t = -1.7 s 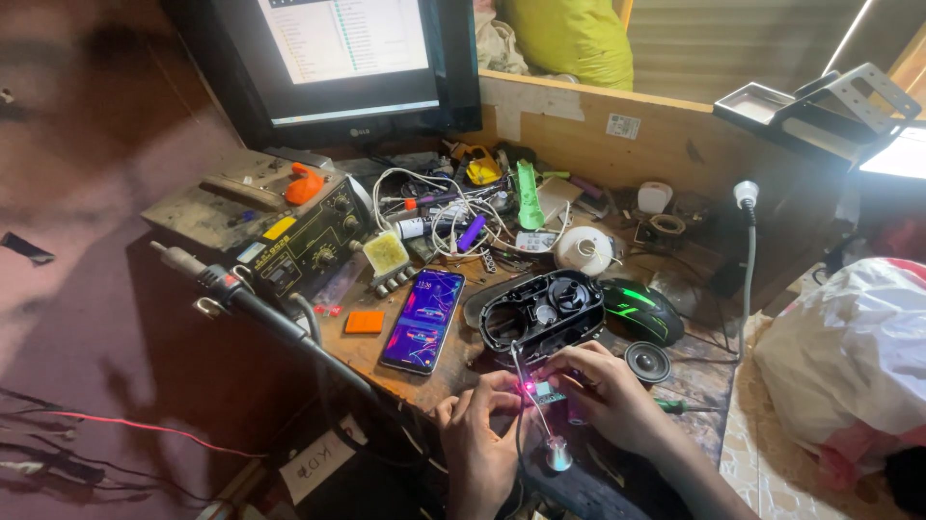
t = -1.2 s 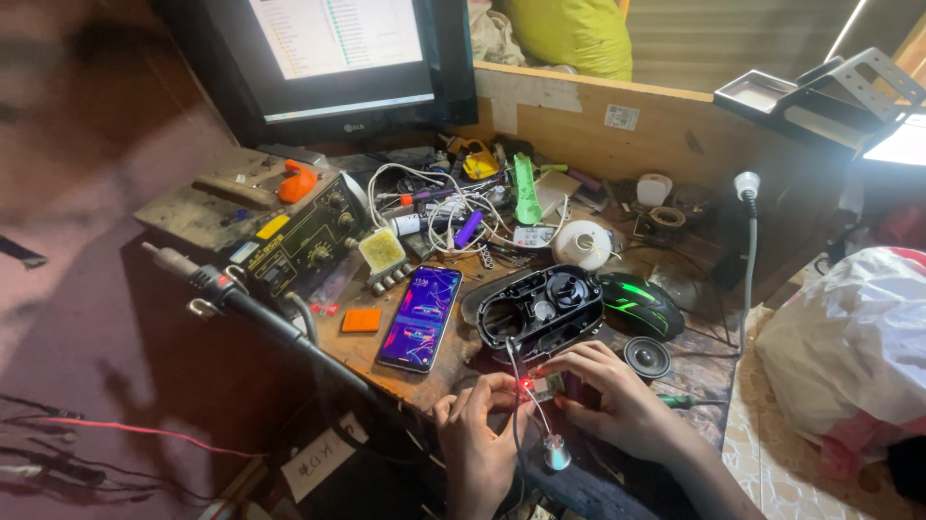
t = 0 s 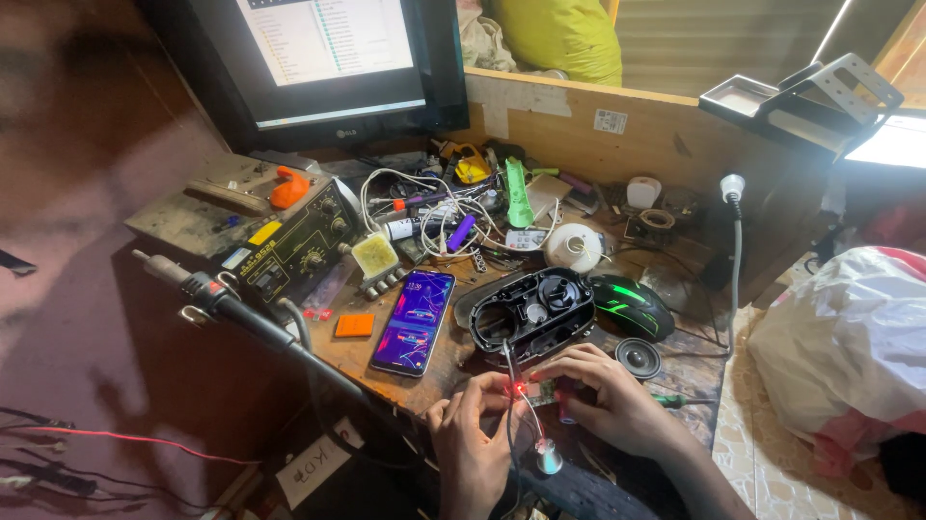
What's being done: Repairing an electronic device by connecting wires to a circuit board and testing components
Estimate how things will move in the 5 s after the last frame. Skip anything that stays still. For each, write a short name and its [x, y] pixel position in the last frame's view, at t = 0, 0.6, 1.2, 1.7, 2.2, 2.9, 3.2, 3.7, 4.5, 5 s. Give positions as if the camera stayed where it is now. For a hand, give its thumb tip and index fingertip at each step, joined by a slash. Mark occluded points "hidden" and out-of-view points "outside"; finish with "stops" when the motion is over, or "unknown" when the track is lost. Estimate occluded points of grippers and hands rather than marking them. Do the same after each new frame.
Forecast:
right hand: [561, 397]/[533, 383] [552, 410]/[530, 379] [549, 405]/[543, 368] stops

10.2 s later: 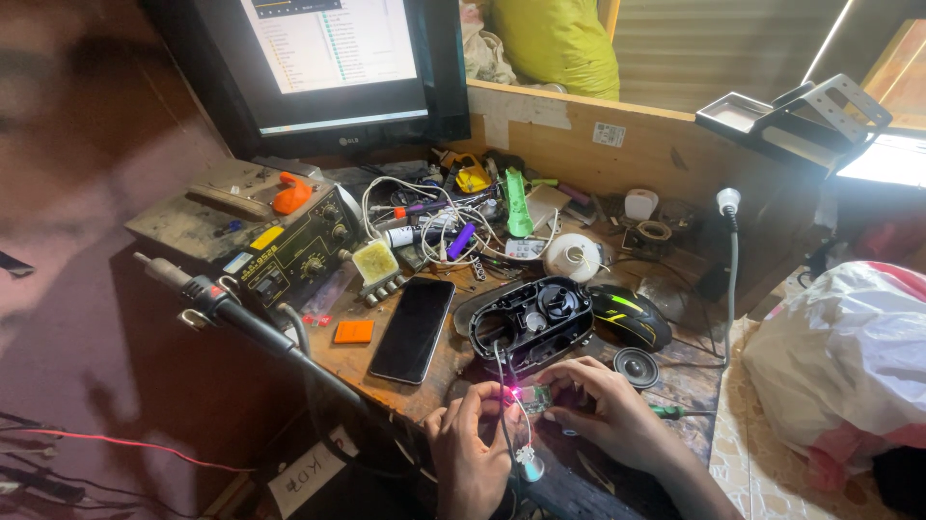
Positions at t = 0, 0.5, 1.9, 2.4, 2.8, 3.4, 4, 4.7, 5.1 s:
small round black speaker: [637, 367] [637, 367] [637, 367] [637, 367] [637, 367] [637, 367] [637, 367] [634, 362] [645, 340]
right hand: [545, 414]/[536, 386] [546, 413]/[537, 384] [544, 414]/[534, 386] [543, 413]/[536, 383] [543, 412]/[533, 383] [540, 419]/[536, 392] [543, 415]/[541, 379] [623, 387]/[635, 342] [641, 367]/[646, 318]

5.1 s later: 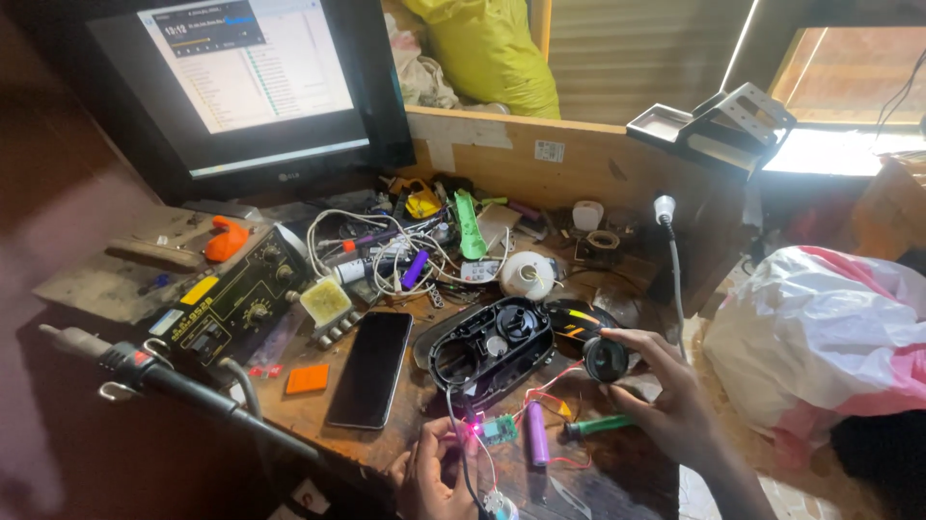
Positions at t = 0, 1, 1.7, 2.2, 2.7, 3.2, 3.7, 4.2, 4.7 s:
small green circuit board: [496, 429] [492, 428] [493, 433] [494, 432] [501, 433] [502, 434] [509, 443] [509, 448] [497, 446]
small round black speaker: [605, 358] [588, 339] [598, 363] [585, 376] [586, 374] [586, 374] [585, 374] [585, 377] [578, 379]
black charging cable: [466, 464] [458, 470] [462, 472] [472, 473] [523, 483] [518, 486] [533, 489] [511, 473] [512, 470]
left hand: [475, 442]/[465, 433] [467, 441]/[457, 429] [470, 441]/[463, 428] [477, 441]/[470, 435] [491, 457]/[487, 448] [492, 461]/[490, 459] [495, 462]/[494, 446] [494, 450]/[487, 447] [490, 449]/[488, 447]
right hand: [605, 387]/[603, 336] [582, 367]/[594, 313] [591, 389]/[592, 342] [585, 399]/[577, 354] [584, 400]/[576, 359] [583, 401]/[577, 360] [583, 400]/[577, 360] [580, 401]/[571, 359] [509, 453]/[506, 442]

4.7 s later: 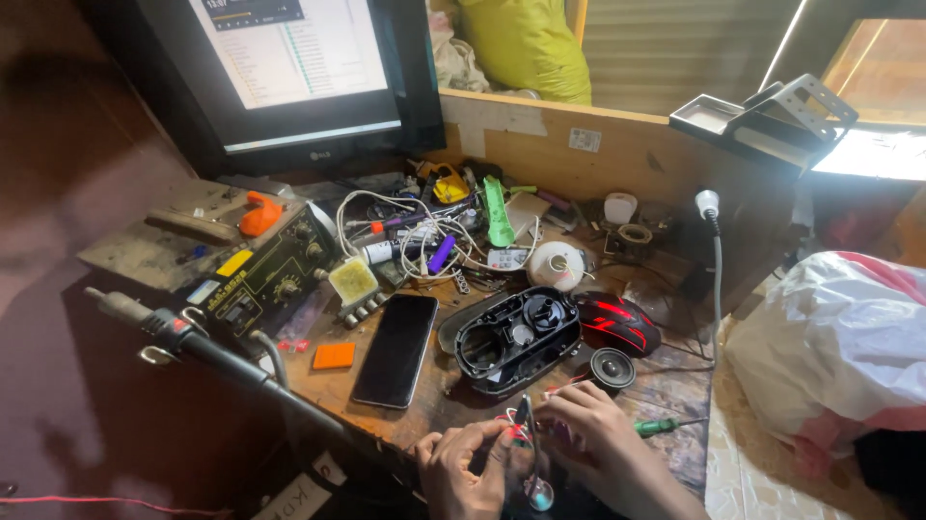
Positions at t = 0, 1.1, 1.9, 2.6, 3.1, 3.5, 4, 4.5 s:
round silver component on wires: [538, 494] [525, 510] stops
purple cylindrical battery: [561, 428] [558, 400] stops
black charging cable: [535, 455] [532, 487] [537, 485] stops
left hand: [513, 434]/[511, 432] [500, 445]/[507, 418] [523, 449]/[525, 441] [525, 451]/[524, 442] [526, 450]/[526, 444] [527, 451]/[526, 443] [527, 453]/[521, 437] [531, 455]/[527, 447]
right hand: [534, 439]/[531, 428] [542, 448]/[536, 449] [544, 448]/[546, 450] stops

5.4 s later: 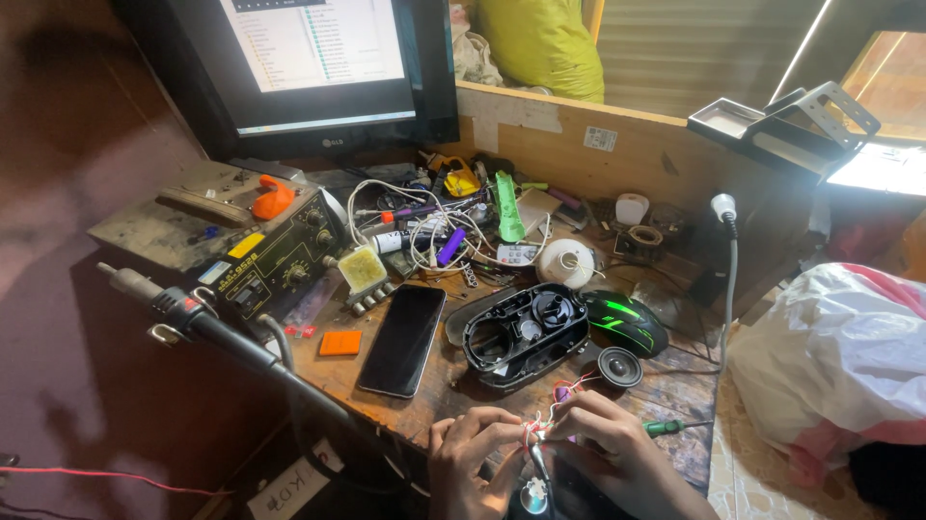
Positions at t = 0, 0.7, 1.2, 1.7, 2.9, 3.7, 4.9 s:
black charging cable: [548, 484] [561, 478] [585, 450] [576, 456] [570, 457] [568, 460] [569, 468]
right hand: [549, 444]/[549, 445] [550, 445]/[544, 441] [555, 433]/[543, 421] [549, 435]/[534, 431] [551, 437]/[545, 427] [548, 440]/[538, 425] [550, 438]/[532, 431]

